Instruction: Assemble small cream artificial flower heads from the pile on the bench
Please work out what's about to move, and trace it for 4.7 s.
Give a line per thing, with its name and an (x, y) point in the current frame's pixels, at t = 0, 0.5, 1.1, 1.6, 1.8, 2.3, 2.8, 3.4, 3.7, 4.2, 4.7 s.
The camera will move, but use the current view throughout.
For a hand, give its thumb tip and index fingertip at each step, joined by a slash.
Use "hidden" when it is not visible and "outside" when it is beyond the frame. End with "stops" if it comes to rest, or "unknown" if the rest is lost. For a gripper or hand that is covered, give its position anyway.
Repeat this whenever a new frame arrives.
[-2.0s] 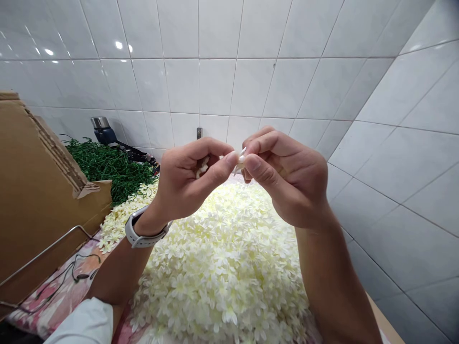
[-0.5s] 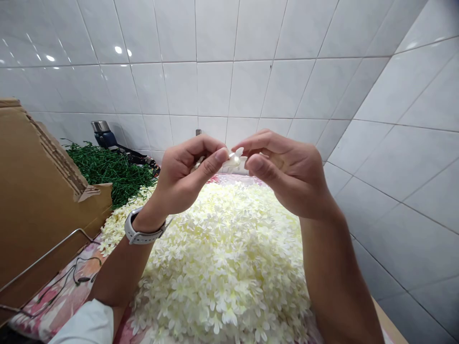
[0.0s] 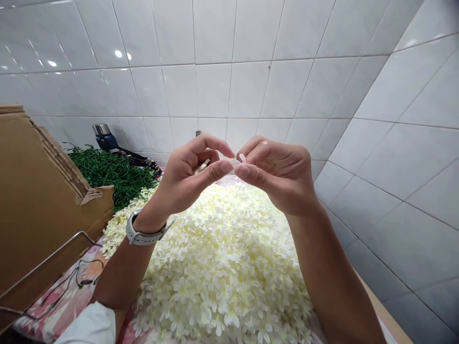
small stack of cream fabric flowers: (203, 166) (203, 157) (216, 162) (241, 162) (242, 164) (231, 161) (235, 154) (241, 164) (244, 167) (242, 159) (239, 161)
single cream fabric flower: (242, 159) (232, 161) hidden hidden hidden hidden hidden hidden hidden hidden hidden
left hand: (239, 166)/(233, 161) (206, 137)/(227, 140) (236, 166)/(226, 135) (250, 175)/(242, 147) (249, 170)/(235, 154) (238, 164)/(222, 144) (232, 154)/(232, 144) (248, 173)/(241, 160) (251, 174)/(241, 156) (241, 165)/(238, 160) (238, 163)/(240, 156)
right hand: (232, 173)/(247, 180) (227, 163)/(241, 155) (235, 163)/(236, 161) (247, 159)/(255, 167) (244, 159)/(256, 163) (251, 150)/(236, 150) (230, 161)/(240, 161) (247, 166)/(247, 175) (248, 162)/(252, 176) (255, 143)/(254, 164) (257, 134)/(243, 147)

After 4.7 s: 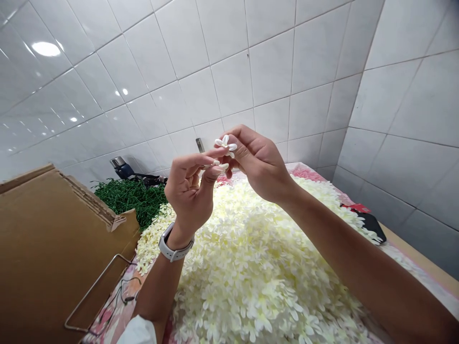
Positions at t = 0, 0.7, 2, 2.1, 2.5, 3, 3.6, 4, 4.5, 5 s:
small stack of cream fabric flowers: (219, 166) (199, 158) (210, 161) (213, 161) (216, 160) (225, 163) (212, 161) (207, 165) (217, 161) (206, 160)
left hand: (220, 168)/(216, 162) (199, 157)/(194, 155) (208, 162)/(205, 157) (211, 163)/(208, 157) (217, 160)/(213, 159) (226, 165)/(218, 160) (209, 158)/(206, 159) (209, 159)/(203, 157) (214, 156)/(212, 153) (206, 158)/(201, 152)
right hand: (224, 137)/(222, 150) (219, 154)/(235, 151) (218, 160)/(227, 158) (214, 161)/(224, 161) (216, 167)/(214, 159) (221, 152)/(232, 161) (221, 163)/(225, 147) (212, 159)/(221, 160) (213, 164)/(226, 163) (221, 168)/(232, 148)

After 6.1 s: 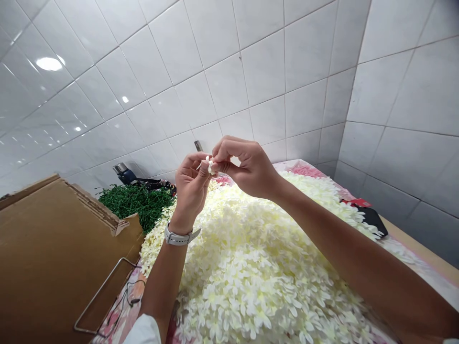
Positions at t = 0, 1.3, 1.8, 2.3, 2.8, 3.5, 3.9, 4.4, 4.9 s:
small stack of cream fabric flowers: (211, 165) (199, 155) (201, 159) (212, 160) (199, 163) (213, 172) (213, 165) (215, 160) (203, 155)
left hand: (209, 162)/(209, 158) (201, 156)/(191, 158) (201, 157)/(193, 161) (214, 162)/(215, 154) (209, 157)/(199, 149) (215, 161)/(219, 158) (223, 164)/(219, 164) (217, 163)/(215, 162) (205, 154)/(204, 157)
right hand: (211, 164)/(223, 171) (216, 144)/(231, 150) (226, 143)/(232, 139) (214, 162)/(222, 153) (216, 159)/(223, 152) (216, 156)/(228, 143) (209, 163)/(217, 147) (217, 168)/(229, 149) (217, 149)/(219, 143)

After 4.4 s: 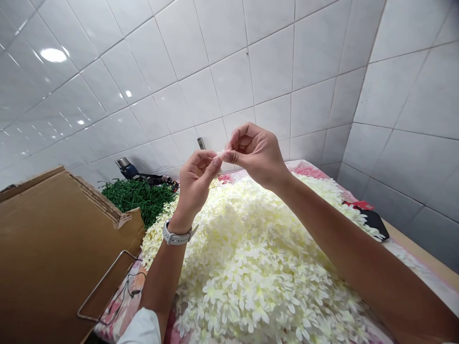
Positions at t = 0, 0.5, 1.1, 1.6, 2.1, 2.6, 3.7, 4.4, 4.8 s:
small stack of cream fabric flowers: (220, 157) (208, 151) (210, 160) (214, 160) (226, 151) (218, 156) (215, 162) (219, 156) (221, 158)
left hand: (222, 160)/(219, 159) (209, 151)/(208, 153) (215, 157)/(208, 146) (220, 161)/(215, 161) (214, 156)/(215, 156) (216, 157)/(212, 159) (214, 166)/(212, 161) (207, 153)/(196, 154) (220, 161)/(213, 158)
right hand: (222, 165)/(234, 146) (222, 146)/(224, 140) (216, 155)/(215, 156) (212, 172)/(212, 159) (221, 165)/(229, 150) (217, 166)/(226, 153) (211, 177)/(223, 157) (214, 167)/(220, 153) (214, 181)/(221, 157)

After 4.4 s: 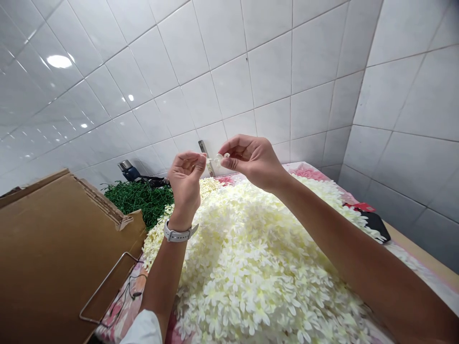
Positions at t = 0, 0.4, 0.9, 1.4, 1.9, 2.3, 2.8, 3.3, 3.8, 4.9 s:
small stack of cream fabric flowers: (219, 159) (222, 160) (214, 157) (221, 158) (215, 164) (213, 166) (214, 158) (224, 165) (218, 159) (222, 163)
left hand: (208, 156)/(197, 157) (220, 163)/(214, 160) (208, 155)/(201, 155) (218, 160)/(218, 158) (212, 158)/(212, 164) (201, 159)/(203, 164) (198, 150)/(199, 163) (218, 164)/(216, 165) (213, 162)/(213, 159) (218, 161)/(214, 164)
right hand: (214, 169)/(220, 156) (215, 183)/(221, 160) (214, 163)/(217, 153) (219, 171)/(223, 157) (213, 182)/(218, 161) (209, 179)/(220, 161) (215, 167)/(225, 153) (216, 185)/(229, 160) (216, 173)/(227, 156) (215, 182)/(224, 157)

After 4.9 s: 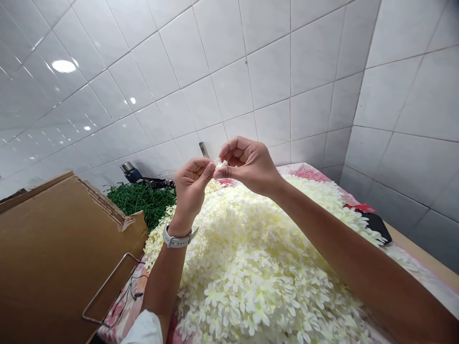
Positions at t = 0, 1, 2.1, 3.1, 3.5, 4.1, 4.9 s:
small stack of cream fabric flowers: (221, 165) (214, 164) (221, 166) (214, 166) (212, 165) (217, 161) (197, 157)
left hand: (217, 163)/(214, 166) (209, 159)/(208, 159) (217, 166)/(210, 159) (214, 164)/(203, 162) (211, 162)/(199, 160) (224, 173)/(205, 154) (197, 158)/(186, 154)
right hand: (214, 184)/(223, 159) (210, 174)/(219, 157) (214, 183)/(222, 158) (216, 187)/(219, 159) (215, 177)/(222, 157) (216, 172)/(222, 153) (216, 160)/(213, 162)

